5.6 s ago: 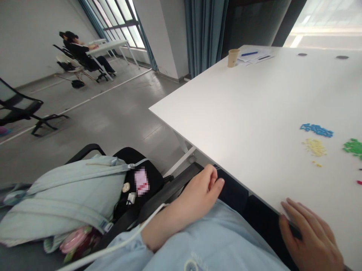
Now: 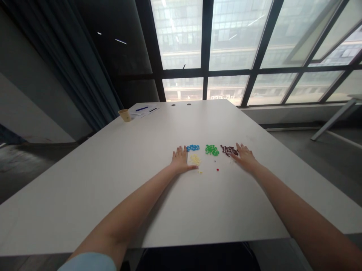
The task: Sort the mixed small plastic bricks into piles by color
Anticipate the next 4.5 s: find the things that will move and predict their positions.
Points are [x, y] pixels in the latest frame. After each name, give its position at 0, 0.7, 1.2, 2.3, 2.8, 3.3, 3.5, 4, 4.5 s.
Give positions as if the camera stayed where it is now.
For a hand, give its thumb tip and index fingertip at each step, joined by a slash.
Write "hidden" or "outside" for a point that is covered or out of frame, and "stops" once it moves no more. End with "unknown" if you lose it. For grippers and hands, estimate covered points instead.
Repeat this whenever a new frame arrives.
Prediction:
pile of small colored plastic bricks: [212, 152] [205, 151] [210, 156] [178, 159] [161, 162] [161, 164] [158, 162] [152, 163] [150, 165]
left hand: [198, 168]/[185, 146] [200, 144]/[201, 141] [203, 172]/[200, 148] [176, 160]/[179, 153] [153, 152]/[157, 149] [159, 173]/[160, 154] [157, 172]/[156, 155] [150, 161]/[152, 157] [137, 156]/[140, 153]
right hand: [230, 153]/[236, 144] [207, 146]/[205, 142] [221, 173]/[219, 149] [174, 165]/[175, 151] [165, 148]/[163, 153] [165, 179]/[172, 155] [157, 169]/[163, 152] [150, 158]/[150, 159] [148, 147]/[145, 149]

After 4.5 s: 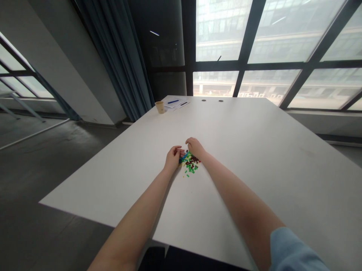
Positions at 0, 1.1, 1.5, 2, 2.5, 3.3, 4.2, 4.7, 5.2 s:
pile of small colored plastic bricks: [190, 162] [191, 162] [193, 162] [193, 161] [190, 162] [188, 159] [195, 158] [194, 162] [195, 156]
left hand: [179, 150]/[181, 147] [180, 157]/[180, 150] [191, 180]/[188, 152] [190, 162]/[192, 156] [182, 154]/[185, 150] [192, 167]/[190, 152] [191, 151]/[194, 147] [194, 175]/[189, 153] [194, 152]/[196, 147]
right hand: [189, 143]/[185, 144] [186, 144]/[184, 141] [196, 154]/[194, 149] [193, 161]/[189, 158] [197, 155]/[190, 155] [190, 164]/[187, 154] [197, 154]/[192, 150] [199, 172]/[201, 154] [199, 153]/[198, 147]

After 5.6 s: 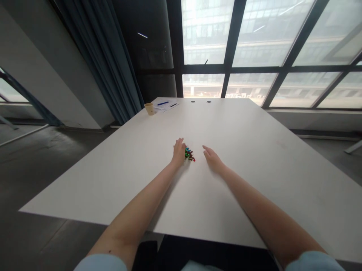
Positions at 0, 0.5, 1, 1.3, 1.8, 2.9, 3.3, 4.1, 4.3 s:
small red brick: [194, 160] [194, 160] [194, 160] [194, 160] [196, 159] [225, 151] [216, 146] [219, 146] [219, 146]
left hand: [184, 144]/[184, 138] [219, 196]/[215, 180] [218, 188]/[216, 179] [199, 161]/[200, 159] [200, 158]/[201, 160] [230, 161]/[228, 166] [236, 173]/[233, 176] [198, 158]/[199, 159] [212, 156]/[214, 157]
right hand: [203, 150]/[202, 146] [233, 196]/[237, 179] [232, 201]/[238, 184] [236, 181]/[236, 173] [227, 159]/[224, 160] [227, 150]/[225, 149] [218, 145]/[216, 145] [229, 156]/[226, 156] [229, 155]/[226, 156]

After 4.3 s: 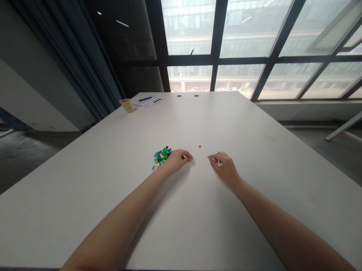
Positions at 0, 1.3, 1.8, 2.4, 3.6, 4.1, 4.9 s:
tiny translucent brick: [192, 158] [223, 146] [222, 145] [220, 148] stops
tiny translucent brick: hidden hidden hidden [177, 158] [202, 160] [207, 160] [226, 146]
left hand: [192, 161]/[194, 162] [210, 171]/[209, 173] [209, 171]/[210, 173] [175, 161]/[176, 162] [202, 161]/[201, 160] [205, 163]/[203, 162] [187, 152]/[188, 153]
right hand: [211, 159]/[208, 159] [223, 145]/[222, 146] [225, 147]/[221, 145] [215, 161]/[212, 163] [206, 163]/[203, 161] [209, 158]/[207, 159] [229, 147]/[226, 146]

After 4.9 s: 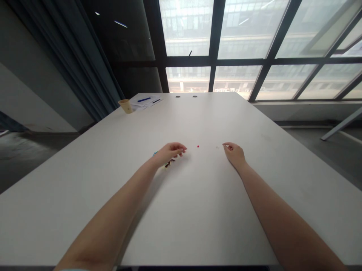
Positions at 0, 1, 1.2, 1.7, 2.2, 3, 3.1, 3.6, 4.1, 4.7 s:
small dark brown brick: hidden [191, 152] [200, 157] [201, 160] stops
small pale yellow brick: hidden hidden hidden hidden hidden [177, 158] [186, 158] [197, 160] [226, 155] [222, 161]
left hand: [185, 152]/[186, 152] [189, 152]/[191, 153] [199, 160]/[201, 153] [199, 161]/[199, 157] [169, 165]/[170, 163] [176, 159]/[178, 159] [184, 160]/[187, 159] [198, 160]/[198, 157] [180, 168]/[182, 163] [165, 163]/[170, 160]
right hand: [225, 147]/[223, 146] [210, 157]/[206, 157] [208, 158]/[206, 158] [205, 161]/[204, 162] [202, 161]/[201, 161] [206, 161]/[204, 162] [206, 160]/[203, 161] [202, 162]/[201, 160] [224, 154]/[224, 154] [226, 150]/[228, 155]

